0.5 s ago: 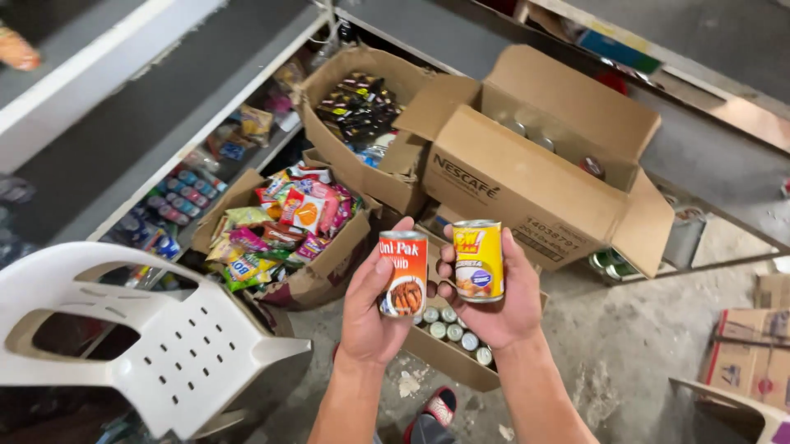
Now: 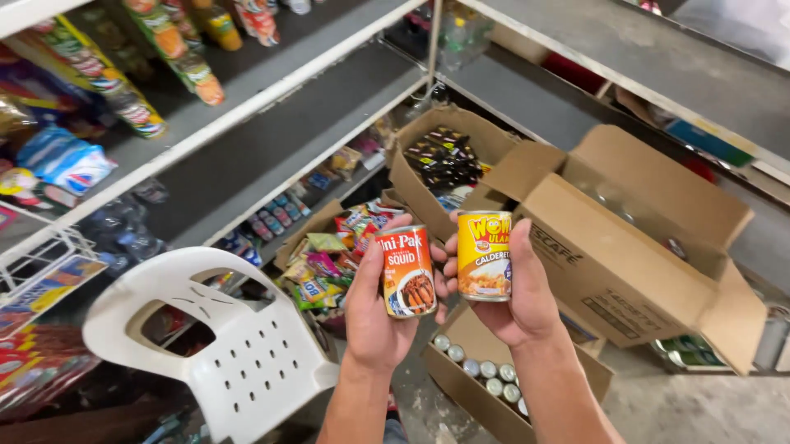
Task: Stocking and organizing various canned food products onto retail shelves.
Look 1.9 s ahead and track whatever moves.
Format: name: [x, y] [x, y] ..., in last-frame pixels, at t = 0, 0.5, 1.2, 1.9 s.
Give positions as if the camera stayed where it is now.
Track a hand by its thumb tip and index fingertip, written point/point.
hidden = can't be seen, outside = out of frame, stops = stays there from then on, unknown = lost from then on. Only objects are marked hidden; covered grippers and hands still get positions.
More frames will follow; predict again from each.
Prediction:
red Uni-Pak squid can: [406, 271] [208, 219] [197, 106] [232, 56]
yellow Wow Ulam caldereta can: [485, 255] [294, 205] [269, 93] [284, 49]
left hand: [369, 244]/[409, 216] [128, 197]/[210, 163] [141, 90]/[189, 67] [220, 44]/[233, 35]
right hand: [522, 225]/[459, 216] [318, 152]/[258, 166] [278, 43]/[232, 68] [295, 8]/[262, 27]

